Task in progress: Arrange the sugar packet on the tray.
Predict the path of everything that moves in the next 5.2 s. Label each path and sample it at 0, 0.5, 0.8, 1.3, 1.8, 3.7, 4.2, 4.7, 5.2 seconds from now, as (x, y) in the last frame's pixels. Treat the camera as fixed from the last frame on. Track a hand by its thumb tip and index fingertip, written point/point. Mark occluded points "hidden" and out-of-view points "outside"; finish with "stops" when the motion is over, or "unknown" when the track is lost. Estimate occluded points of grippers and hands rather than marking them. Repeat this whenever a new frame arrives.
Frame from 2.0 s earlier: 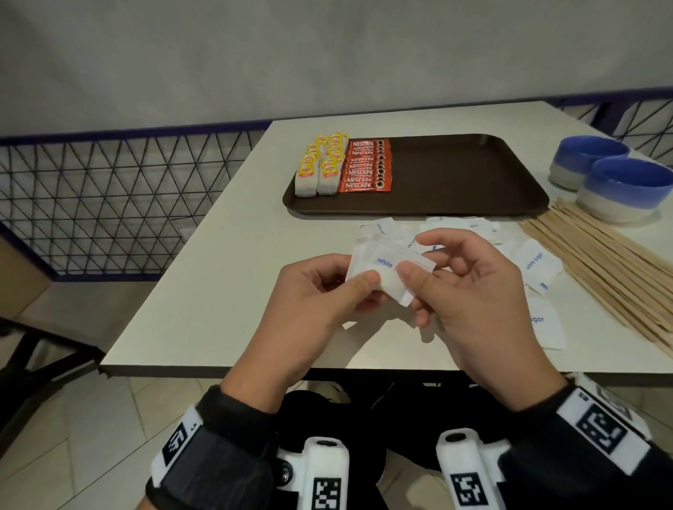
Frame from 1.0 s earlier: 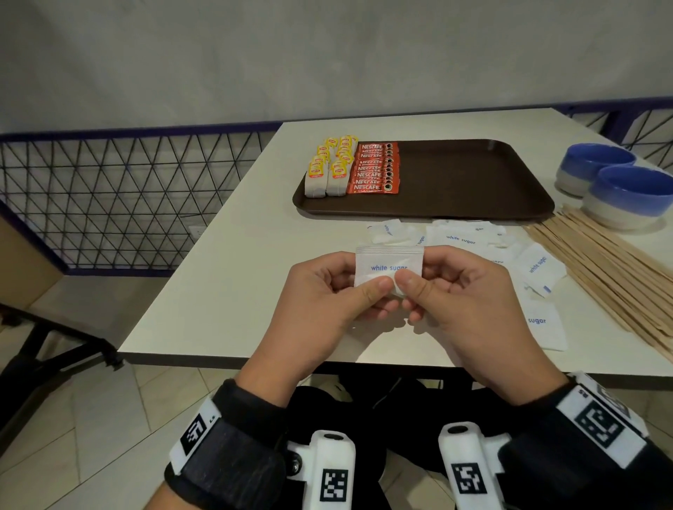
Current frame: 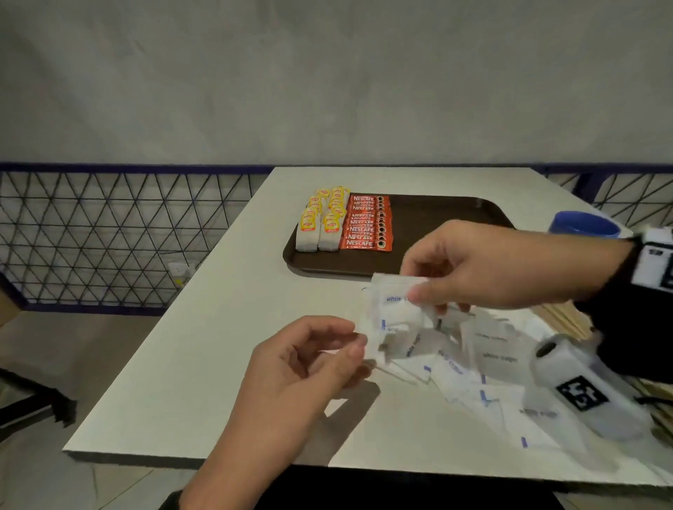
small stack of white sugar packets: (400, 303) hidden hidden hidden hidden (405, 198) stops
white sugar packet: hidden hidden hidden hidden hidden hidden hidden (463, 338) (461, 364)

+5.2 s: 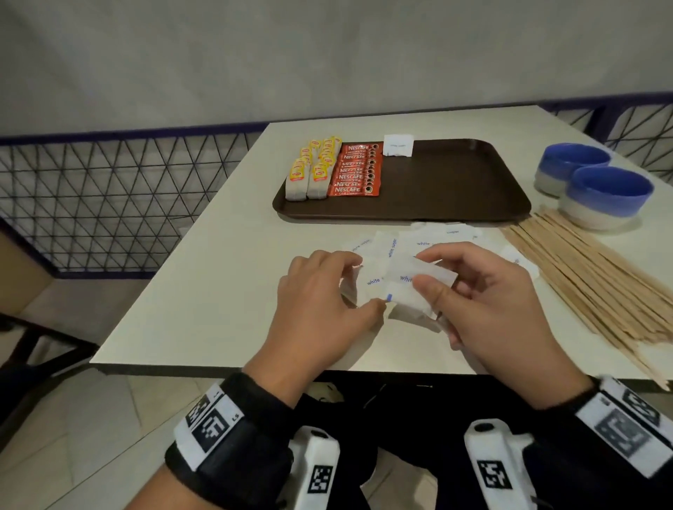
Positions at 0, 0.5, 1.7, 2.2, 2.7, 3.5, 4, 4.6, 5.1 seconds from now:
white sugar packet: (423, 284) (403, 297) (405, 282) (402, 273) hidden hidden hidden (388, 150) (388, 150)
white sugar packet: hidden hidden hidden hidden hidden hidden hidden (358, 259) (357, 274)
left hand: (383, 300)/(365, 259) (374, 297)/(383, 282) (385, 302)/(380, 255) (373, 299)/(370, 250) unknown
right hand: (419, 279)/(417, 260) (415, 286)/(414, 284) (404, 292)/(411, 253) (398, 270)/(394, 272) unknown

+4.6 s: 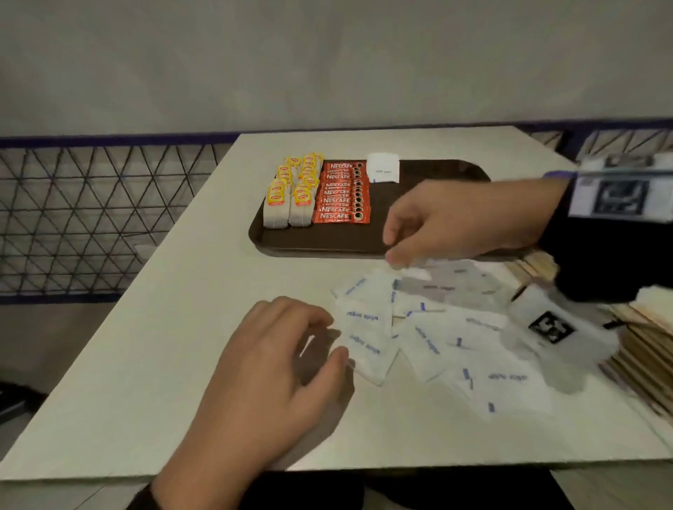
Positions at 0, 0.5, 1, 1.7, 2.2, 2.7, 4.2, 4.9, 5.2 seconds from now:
white sugar packet: (363, 317) (362, 335) (365, 359) (333, 359) (350, 361) (359, 360) (364, 355) (357, 361) (365, 351)
white sugar packet: (367, 350) (367, 350) (344, 339) (312, 324) (317, 325) (322, 313) (331, 348) (323, 361) (319, 365)
left hand: (345, 357)/(336, 338) (361, 373)/(344, 354) (350, 365)/(344, 354) (323, 352)/(325, 304) (321, 347)/(322, 300) (312, 362)/(312, 297) (334, 345)/(330, 338) (336, 367)/(336, 353) (338, 365)/(335, 353)
right hand: (381, 254)/(390, 255) (350, 338)/(360, 305) (349, 344)/(346, 319) (338, 382)/(331, 344) (348, 356)/(360, 321) (367, 351)/(367, 334) (368, 351)/(377, 311) (364, 351)/(367, 320) (369, 344)/(358, 340)

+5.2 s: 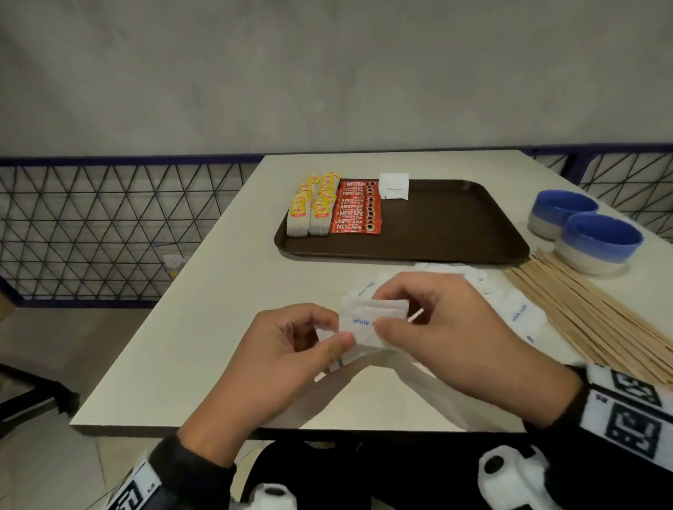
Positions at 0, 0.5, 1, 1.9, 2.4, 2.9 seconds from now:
white sugar packet: (373, 321) (413, 190) (406, 190) (393, 190) stops
white sugar packet: (334, 348) (344, 325) hidden hidden (308, 302) (313, 302)
white sugar packet: hidden (365, 293) (365, 293) (365, 293) (365, 293) (363, 278)
right hand: (376, 322)/(368, 317) (419, 188)/(416, 184) unknown

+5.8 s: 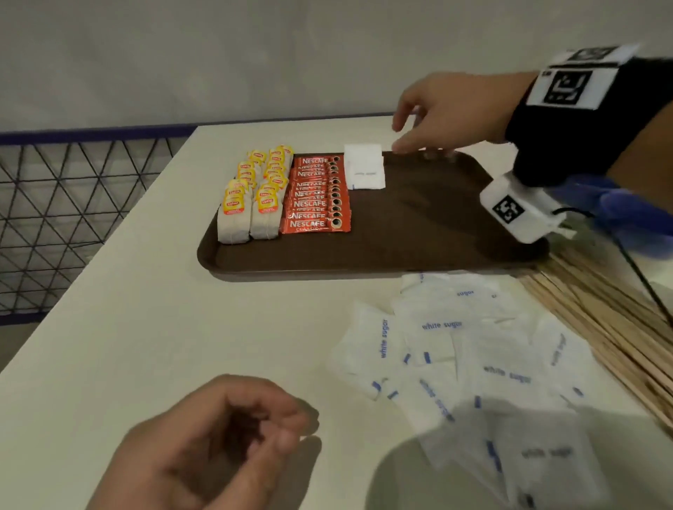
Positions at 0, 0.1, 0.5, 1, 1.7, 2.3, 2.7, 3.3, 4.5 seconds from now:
white sugar packet: (547, 457) (547, 457) (547, 457) (470, 425) (402, 376) (380, 371) (391, 375) (430, 420) (426, 394)
white sugar packet: (507, 373) (507, 373) (507, 373) (506, 377) (506, 382) (514, 363) (540, 379) (465, 414) (435, 401)

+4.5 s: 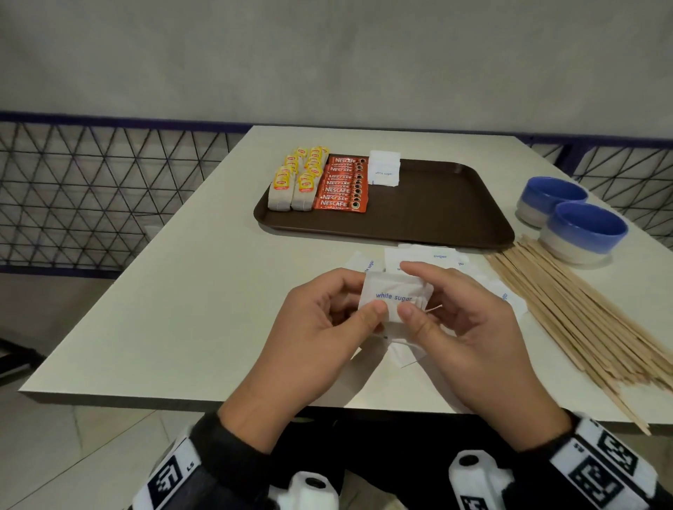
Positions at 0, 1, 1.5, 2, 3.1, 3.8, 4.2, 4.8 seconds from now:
white sugar packet: (394, 298) (417, 291) (389, 167) hidden (382, 177) stops
white sugar packet: (400, 302) (419, 294) (390, 170) hidden (383, 183) hidden hidden hidden
white sugar packet: hidden hidden (434, 301) (434, 301) (434, 301) (429, 291) (464, 317) (420, 309)
white sugar packet: hidden hidden (411, 323) (411, 323) (411, 323) (411, 323) (410, 326) (403, 387)
left hand: (381, 307)/(387, 294) (387, 313)/(390, 296) (393, 320)/(388, 311) unknown
right hand: (402, 312)/(401, 268) (424, 295)/(422, 293) (398, 166)/(398, 163) unknown

